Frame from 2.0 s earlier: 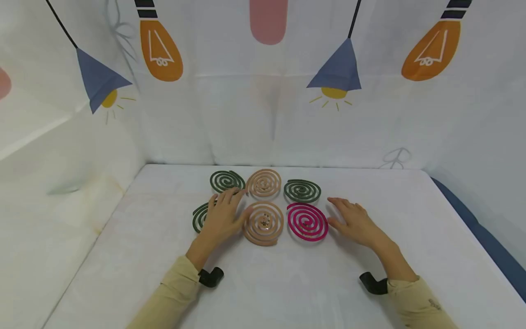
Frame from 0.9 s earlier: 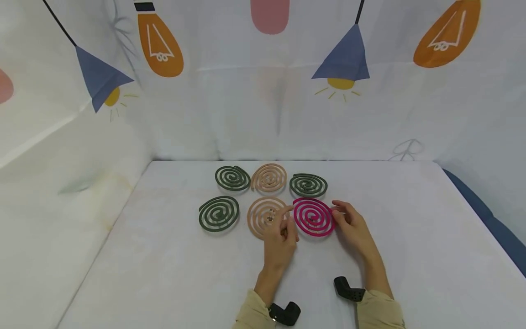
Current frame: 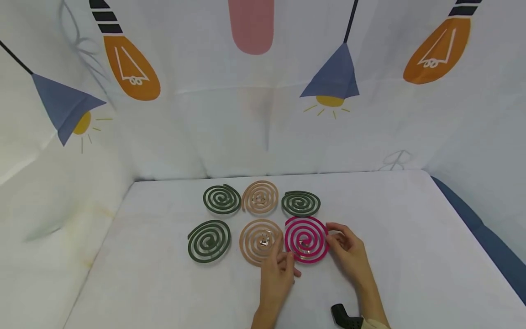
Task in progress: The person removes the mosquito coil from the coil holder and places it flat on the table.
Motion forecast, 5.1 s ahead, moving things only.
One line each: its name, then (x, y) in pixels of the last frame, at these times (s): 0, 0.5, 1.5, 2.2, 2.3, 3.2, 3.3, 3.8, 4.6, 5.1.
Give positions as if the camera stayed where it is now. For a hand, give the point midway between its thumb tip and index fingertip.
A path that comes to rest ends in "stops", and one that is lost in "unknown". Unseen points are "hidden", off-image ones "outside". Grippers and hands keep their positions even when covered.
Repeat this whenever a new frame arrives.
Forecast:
pink mosquito coil: (307, 239) (308, 243) (311, 246) (319, 235) (322, 234) (337, 226) (340, 225) (346, 223) (355, 223) (357, 223)
left hand: (289, 246) (292, 247) (294, 248) (301, 236) (304, 233) (317, 225) (320, 224) (328, 223) (338, 222) (342, 225)
right hand: (329, 233) (331, 234) (334, 233) (342, 227) (346, 225) (363, 223) (366, 223) (373, 223) (383, 224) (385, 225)

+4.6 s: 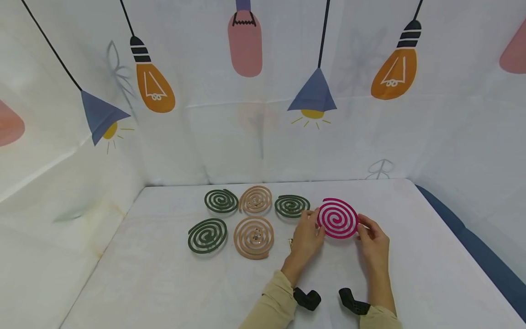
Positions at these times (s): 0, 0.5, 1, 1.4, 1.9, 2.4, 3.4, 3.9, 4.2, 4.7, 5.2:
left hand: (323, 219) (327, 221) (328, 226) (330, 229) (332, 228) (332, 223) (289, 216) (268, 219) (251, 218) (240, 224) (237, 228)
right hand: (364, 221) (366, 222) (363, 226) (362, 228) (368, 225) (360, 220) (317, 218) (299, 222) (290, 225) (281, 228) (269, 232)

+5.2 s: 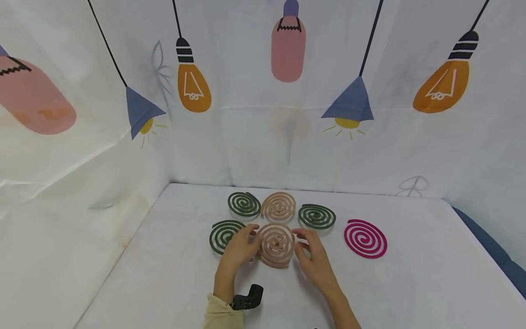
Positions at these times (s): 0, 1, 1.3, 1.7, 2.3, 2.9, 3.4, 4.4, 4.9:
tan mosquito coil: (275, 245) (277, 247) (277, 247) (277, 245) (278, 243) (281, 240) (286, 238) (296, 235) (302, 235)
left hand: (261, 234) (263, 238) (263, 237) (263, 235) (262, 233) (264, 231) (271, 230) (281, 230) (287, 230)
right hand: (295, 242) (294, 248) (294, 247) (293, 247) (296, 244) (298, 240) (304, 238) (314, 235) (319, 235)

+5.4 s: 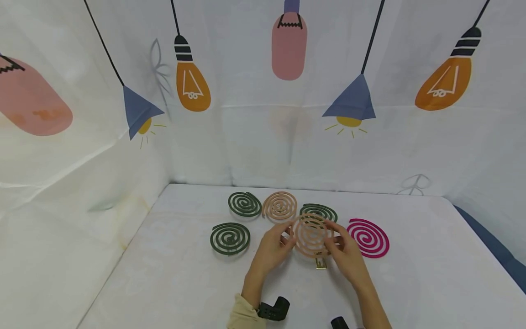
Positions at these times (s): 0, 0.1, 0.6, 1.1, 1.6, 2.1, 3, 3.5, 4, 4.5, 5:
tan mosquito coil: (311, 235) (313, 235) (317, 235) (320, 235) (324, 235) (328, 235) (352, 236) (359, 237) (358, 241) (362, 243) (366, 244)
left hand: (296, 233) (297, 234) (300, 234) (304, 236) (308, 237) (313, 238) (334, 237) (343, 237) (343, 240) (346, 241) (352, 247)
right hand: (327, 233) (328, 233) (332, 233) (337, 231) (341, 231) (347, 230) (371, 232) (380, 236) (380, 240) (384, 242) (391, 243)

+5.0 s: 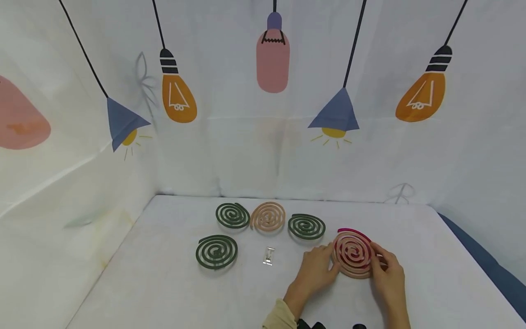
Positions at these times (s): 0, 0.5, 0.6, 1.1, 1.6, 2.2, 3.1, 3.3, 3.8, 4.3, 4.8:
left hand: (340, 257) (340, 258) (341, 259) (345, 265) (342, 261) (334, 252) (293, 243) (288, 241) (270, 240) (253, 240) (231, 238)
right hand: (378, 253) (377, 253) (378, 254) (380, 256) (383, 255) (379, 248) (335, 239) (327, 239) (303, 246) (284, 249) (269, 249)

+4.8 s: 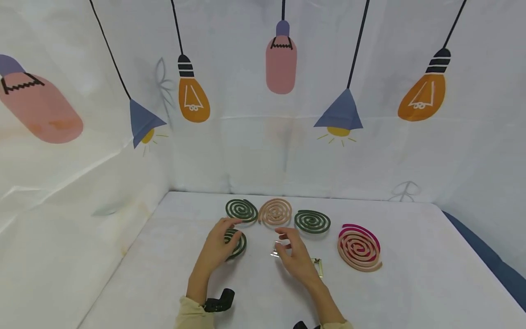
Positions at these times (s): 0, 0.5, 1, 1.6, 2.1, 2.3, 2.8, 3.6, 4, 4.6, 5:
left hand: (241, 229) (220, 232) (221, 235) (218, 237) (217, 237) (217, 237) (216, 238) (218, 238) (215, 236) stops
right hand: (276, 241) (264, 243) (266, 245) (258, 246) (248, 246) (241, 244) stops

